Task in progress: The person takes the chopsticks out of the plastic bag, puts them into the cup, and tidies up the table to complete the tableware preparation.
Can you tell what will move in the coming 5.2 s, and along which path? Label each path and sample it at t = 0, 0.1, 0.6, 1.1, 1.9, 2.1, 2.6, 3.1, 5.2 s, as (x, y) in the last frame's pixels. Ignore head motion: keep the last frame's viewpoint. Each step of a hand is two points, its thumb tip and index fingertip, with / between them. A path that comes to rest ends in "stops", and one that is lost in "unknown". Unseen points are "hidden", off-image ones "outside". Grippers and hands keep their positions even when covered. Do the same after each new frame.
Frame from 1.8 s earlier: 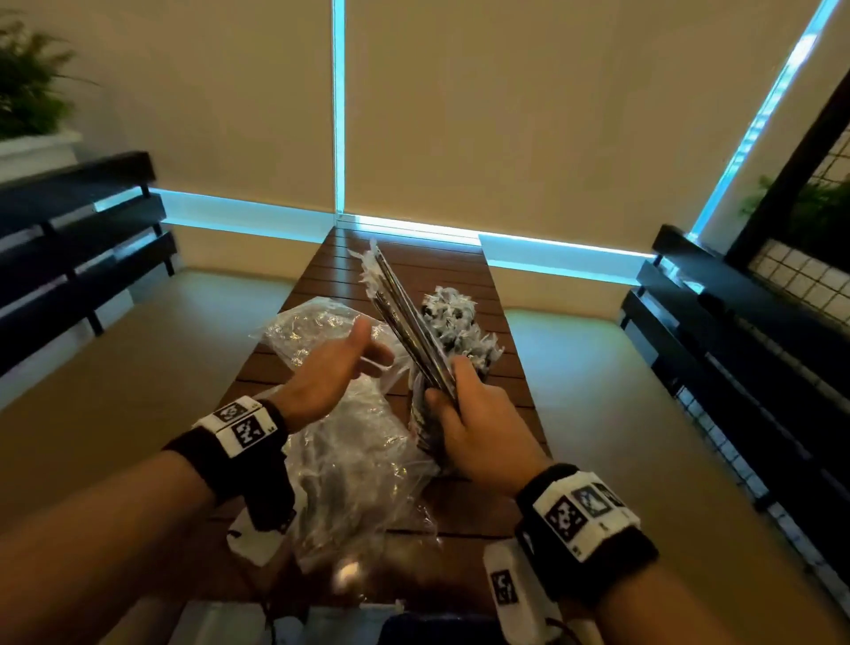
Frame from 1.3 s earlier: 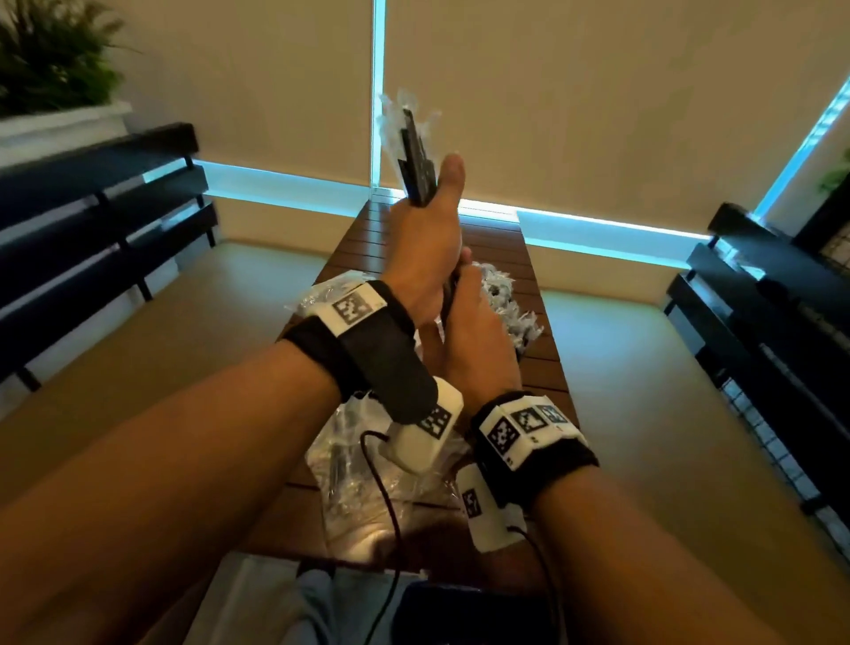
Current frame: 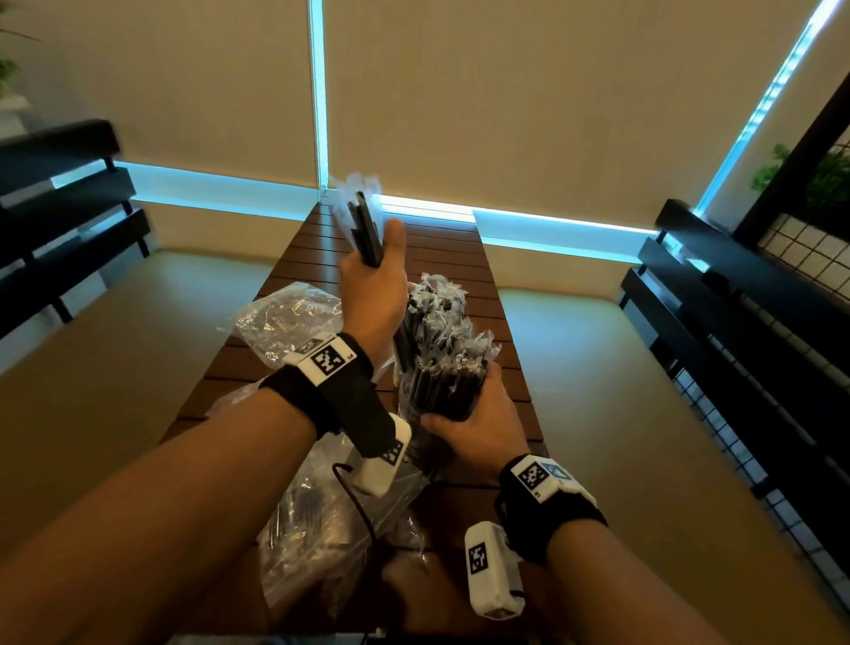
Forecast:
bunch of wrapped black chopsticks: (375, 263) (379, 266) (423, 290) (428, 329) hidden hidden hidden hidden hidden
crinkled clear plastic bag: (319, 512) (319, 512) (319, 512) (319, 512) (319, 512) (319, 512) (319, 512) (300, 428) (316, 386)
left hand: (398, 218)/(402, 260) (408, 227)/(410, 266) (457, 272)/(446, 309) (461, 322)/(426, 359) (428, 406)/(422, 371) (437, 434)/(423, 377) (452, 431)/(426, 382) (394, 519)/(379, 422) (281, 441)/(279, 421)
right hand: (422, 418)/(470, 360) (422, 418)/(471, 359) (424, 418)/(469, 363) (466, 393)/(486, 347) (404, 351)/(402, 348) (394, 366)/(396, 355) (419, 340)/(429, 338) (389, 334)/(412, 290) unknown

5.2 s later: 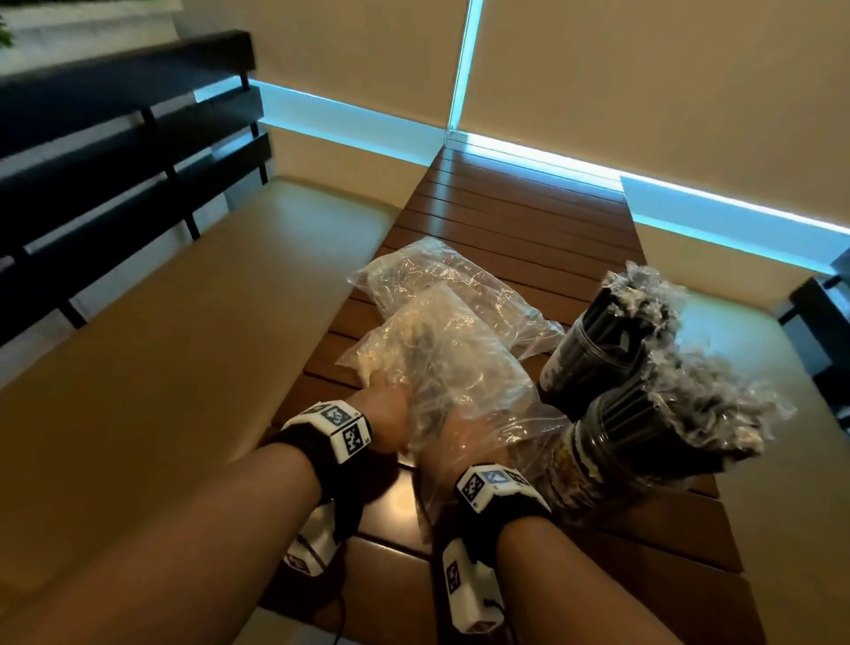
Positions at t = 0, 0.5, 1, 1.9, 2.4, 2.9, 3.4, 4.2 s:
bunch of wrapped black chopsticks: hidden (465, 384) (543, 447) (598, 147) (668, 113) (770, 32) (687, 210) (641, 254)
crinkled clear plastic bag: (445, 366) (442, 383) (457, 404) (497, 438) stops
left hand: (409, 425)/(404, 398) (408, 409)/(404, 390) (444, 441)/(424, 376) (661, 89)/(674, 81) outside/(772, 102) outside (804, 171)/(731, 242) (704, 211)/(681, 273)

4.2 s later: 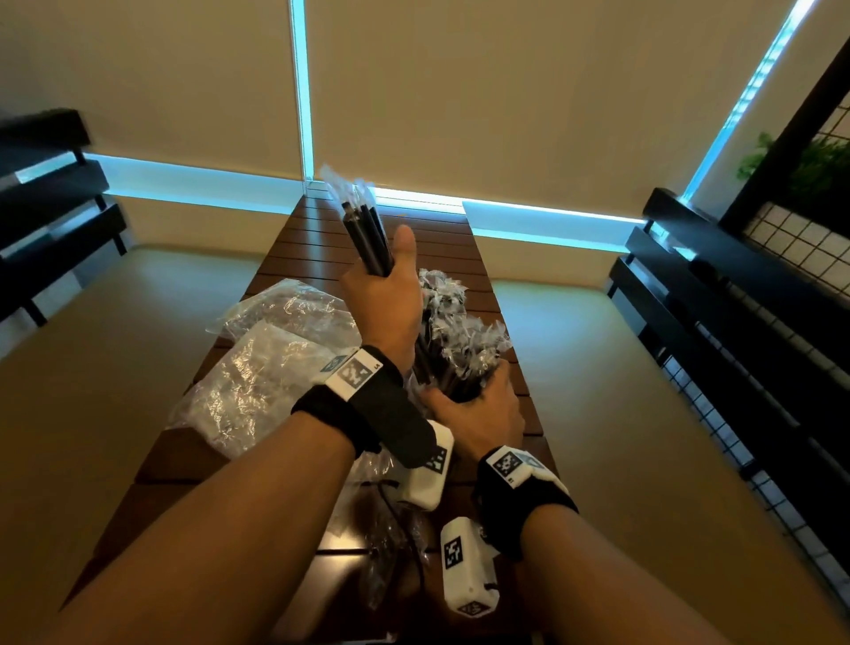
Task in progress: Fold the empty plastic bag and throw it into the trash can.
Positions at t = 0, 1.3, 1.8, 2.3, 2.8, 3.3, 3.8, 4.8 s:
bunch of wrapped black chopsticks: (379, 263) (437, 338) hidden hidden hidden hidden hidden hidden
crinkled clear plastic bag: (259, 392) (259, 392) (259, 392) (259, 392) (259, 392) (259, 392) (259, 392) (283, 412)
left hand: (408, 229)/(406, 272) (491, 349)/(439, 313) (489, 314)/(491, 292) (473, 412)/(450, 326) (450, 376)/(391, 285) (452, 439)/(431, 379) (456, 442)/(432, 376) (329, 360)/(338, 355)
right hand: (421, 385)/(476, 363) (407, 412)/(456, 366) (406, 415)/(459, 367) (427, 409)/(463, 359) (457, 304)/(464, 291) (416, 339)/(421, 342) (421, 344)/(422, 343) (351, 338)/(352, 344)

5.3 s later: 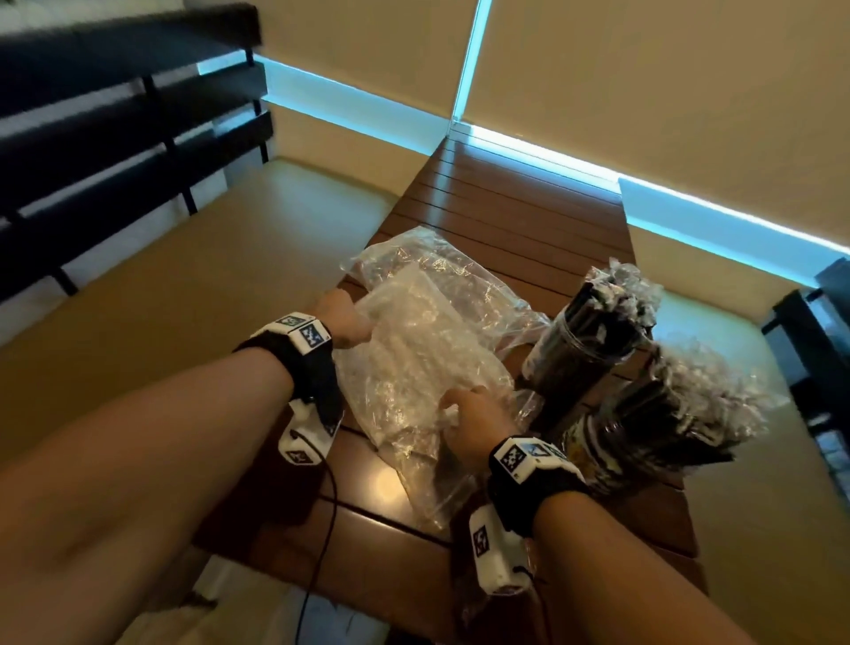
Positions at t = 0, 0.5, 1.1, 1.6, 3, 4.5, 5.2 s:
crinkled clear plastic bag: (418, 379) (451, 286) (443, 480) (474, 460) (429, 425) (430, 397) (426, 394)
left hand: (372, 334)/(355, 325) (430, 200)/(433, 147) (470, 549)/(470, 495) (475, 607)/(480, 511) (446, 472)/(436, 478) (416, 415)/(408, 409) (399, 398)/(420, 381)
right hand: (448, 428)/(439, 408) (525, 245)/(556, 125) (479, 538)/(478, 483) (493, 550)/(476, 502) (465, 497)/(453, 470) (437, 439)/(445, 421) (436, 414)/(446, 398)

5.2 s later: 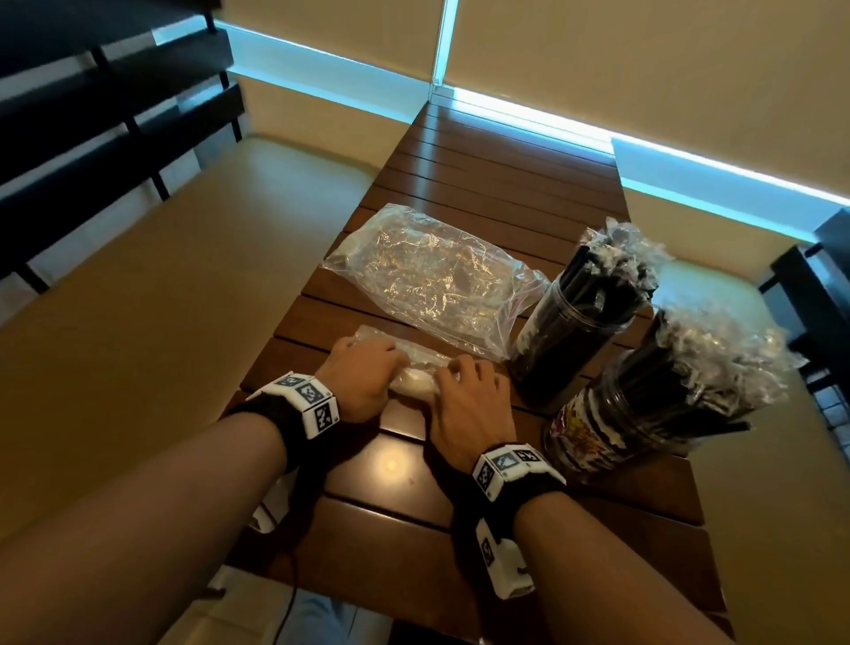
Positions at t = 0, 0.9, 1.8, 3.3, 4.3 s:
crinkled clear plastic bag: (416, 376) (443, 285) (441, 282) (439, 448) (439, 448)
clear plastic bag with red seal strip: (436, 277) (436, 277) (423, 260) (397, 333) (393, 311)
left hand: (388, 381)/(410, 362) (416, 236)/(441, 264) (364, 257)/(335, 266) (358, 385)/(345, 391) (361, 365)/(362, 369)
right hand: (428, 396)/(438, 378) (405, 267)/(454, 267) (417, 290)/(433, 251) (409, 433)/(420, 425) (395, 418)/(402, 387)

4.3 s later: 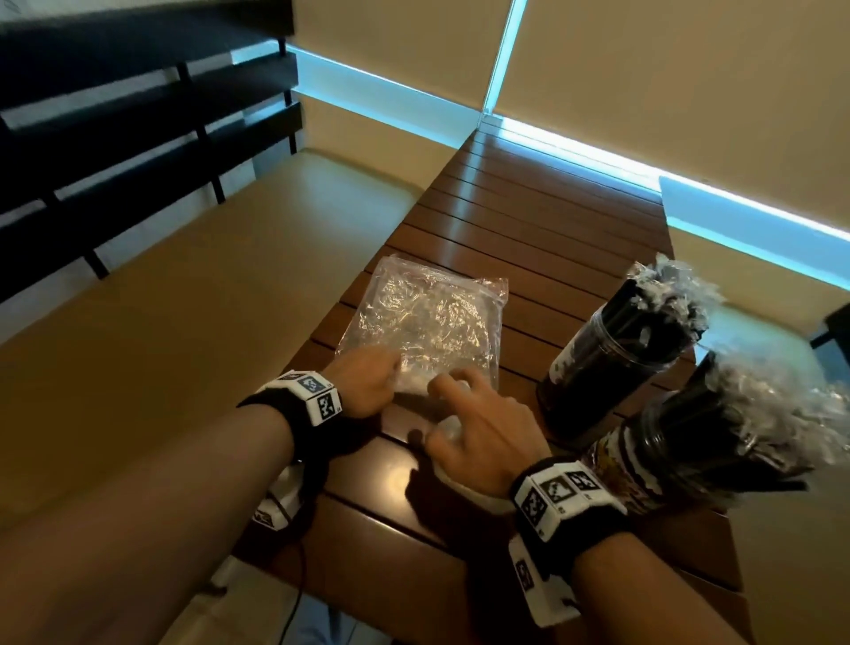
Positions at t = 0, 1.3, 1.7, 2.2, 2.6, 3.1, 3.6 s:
crinkled clear plastic bag: (465, 479) (465, 479) (465, 479) (465, 479) (432, 428) (449, 374) outside
clear plastic bag with red seal strip: (428, 326) (437, 348) (428, 345) (433, 357) (425, 345) (472, 253) outside
left hand: (391, 376)/(391, 381) (415, 395)/(415, 373) (412, 354)/(404, 365) (425, 360)/(414, 347) (403, 339)/(423, 330) (471, 271)/(484, 235) unknown
right hand: (422, 433)/(432, 403) (421, 390)/(442, 396) (429, 399)/(437, 379) (435, 383)/(446, 380) (432, 360)/(447, 370) (461, 301)/(469, 310) unknown

